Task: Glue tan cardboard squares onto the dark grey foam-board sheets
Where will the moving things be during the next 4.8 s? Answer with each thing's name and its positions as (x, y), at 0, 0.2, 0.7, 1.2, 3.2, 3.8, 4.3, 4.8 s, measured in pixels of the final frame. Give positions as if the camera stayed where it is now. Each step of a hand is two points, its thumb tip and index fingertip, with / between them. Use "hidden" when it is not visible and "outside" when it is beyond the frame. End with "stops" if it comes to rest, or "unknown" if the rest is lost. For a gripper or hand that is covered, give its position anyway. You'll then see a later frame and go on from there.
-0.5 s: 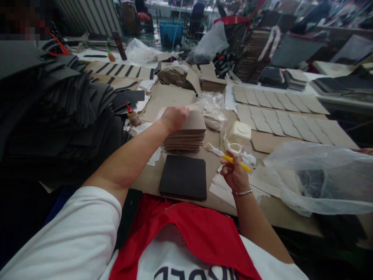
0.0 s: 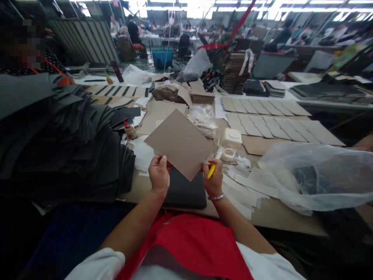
yellow-handled glue brush: (214, 163) (219, 174) (211, 180) (208, 176) (207, 165) (202, 167) (190, 167) (232, 189)
tan cardboard square: (180, 144) (185, 165) (182, 181) stops
left hand: (167, 156)/(165, 157) (169, 174)/(164, 169) (163, 177)/(163, 180) (163, 176)/(163, 181) (180, 188)/(183, 180) (180, 190)/(182, 181) (181, 190)/(183, 182) (183, 189)/(184, 183)
right hand: (204, 162)/(209, 161) (208, 175)/(213, 173) (204, 183)/(206, 182) (201, 179)/(203, 178) (204, 163)/(202, 162) (199, 164)/(199, 168) (190, 164)/(190, 166) (226, 190)/(225, 186)

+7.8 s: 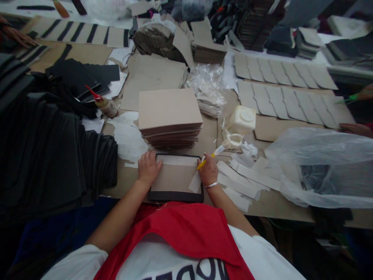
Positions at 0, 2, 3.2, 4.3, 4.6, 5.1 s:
yellow-handled glue brush: (210, 158) (249, 224) (162, 182) (205, 209) (228, 171) (173, 155)
white paper strip: (177, 161) (181, 247) hidden hidden hidden hidden
white paper strip: (196, 181) hidden (209, 180) stops
right hand: (197, 160)/(201, 155) (204, 245)/(222, 209) (159, 182)/(161, 180) (202, 211)/(199, 205) (218, 169)/(212, 168) (167, 154)/(169, 157)

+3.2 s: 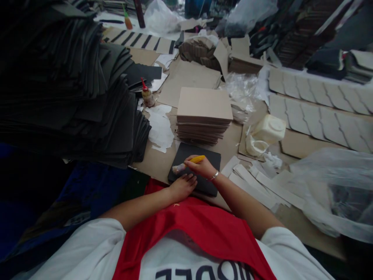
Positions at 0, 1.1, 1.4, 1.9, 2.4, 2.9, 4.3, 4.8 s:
yellow-handled glue brush: (188, 163) (222, 198) (256, 158) (200, 145) (235, 84) (205, 72) hidden (242, 169)
tan cardboard square: (205, 103) (205, 103) (205, 103) (205, 103) (205, 103) (205, 103) (217, 77) (201, 157)
left hand: (192, 188)/(197, 183) (193, 188)/(197, 184) (196, 191)/(197, 185) (196, 192)/(195, 185) (222, 148)/(224, 138) (222, 129)/(219, 112) (203, 108)/(199, 99) (184, 159)/(186, 157)
right hand: (186, 161)/(187, 162) (219, 198)/(216, 194) (248, 153)/(240, 156) (196, 142)/(195, 146) (228, 80)/(223, 92) (203, 67)/(203, 75) unknown

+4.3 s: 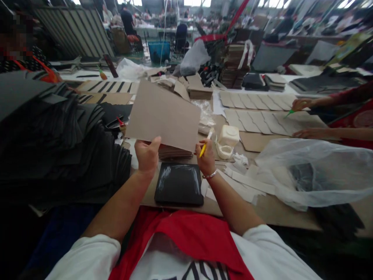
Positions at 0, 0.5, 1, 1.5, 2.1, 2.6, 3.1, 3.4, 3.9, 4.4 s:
yellow-handled glue brush: hidden (210, 174) (204, 179) (204, 179) (204, 178) (201, 178) (199, 179) (204, 177) (173, 165) (207, 169)
tan cardboard square: (165, 116) (177, 173) (178, 180) stops
left hand: (159, 137)/(156, 131) (161, 178)/(164, 176) (159, 180)/(158, 185) (160, 180)/(158, 186) (161, 181)/(158, 186) (160, 181)/(157, 185) (159, 182)/(157, 186) (159, 181)/(156, 181) (179, 190)/(180, 184) (179, 190)/(180, 184)

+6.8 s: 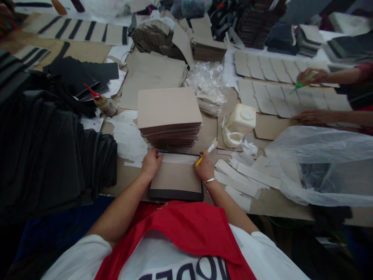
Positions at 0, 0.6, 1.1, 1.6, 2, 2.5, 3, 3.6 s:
yellow-handled glue brush: (206, 153) (195, 160) (207, 169) (221, 207) (188, 220) (207, 170) (238, 156) (163, 162)
dark grey foam-board sheet: hidden hidden hidden hidden outside (177, 179) stops
left hand: (162, 155)/(159, 151) (187, 177)/(186, 161) (161, 186)/(157, 169) unknown
right hand: (198, 161)/(200, 153) (191, 167)/(189, 160) (202, 175)/(200, 166) (178, 209)/(187, 211) (156, 238)/(173, 211) (198, 175)/(200, 171) (233, 154)/(225, 150) (160, 163)/(160, 164)

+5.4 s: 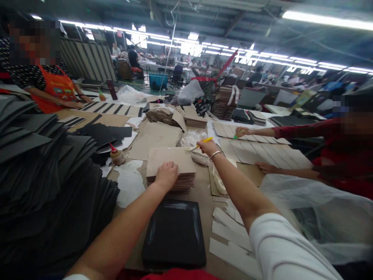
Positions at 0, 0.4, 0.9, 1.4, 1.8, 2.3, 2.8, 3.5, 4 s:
yellow-handled glue brush: (199, 145) (207, 187) (193, 140) (231, 166) (220, 197) (206, 223) (205, 221) (200, 219) (205, 207)
tan cardboard square: (170, 161) (170, 161) (172, 161) (171, 140) (179, 187) (173, 225) stops
left hand: (179, 173)/(177, 169) (179, 175)/(175, 170) (178, 174)/(175, 171) (163, 157)/(163, 157) (158, 205)/(157, 199) (151, 224)/(150, 230) (152, 219)/(149, 228) (153, 221)/(149, 229) (169, 230)/(172, 221)
right hand: (196, 142)/(196, 144) (204, 186)/(200, 183) (189, 137)/(190, 138) (223, 160)/(219, 160) (208, 202)/(211, 198) (199, 227)/(199, 224) (197, 225)/(197, 224) (198, 228)/(196, 223) (199, 202)/(197, 202)

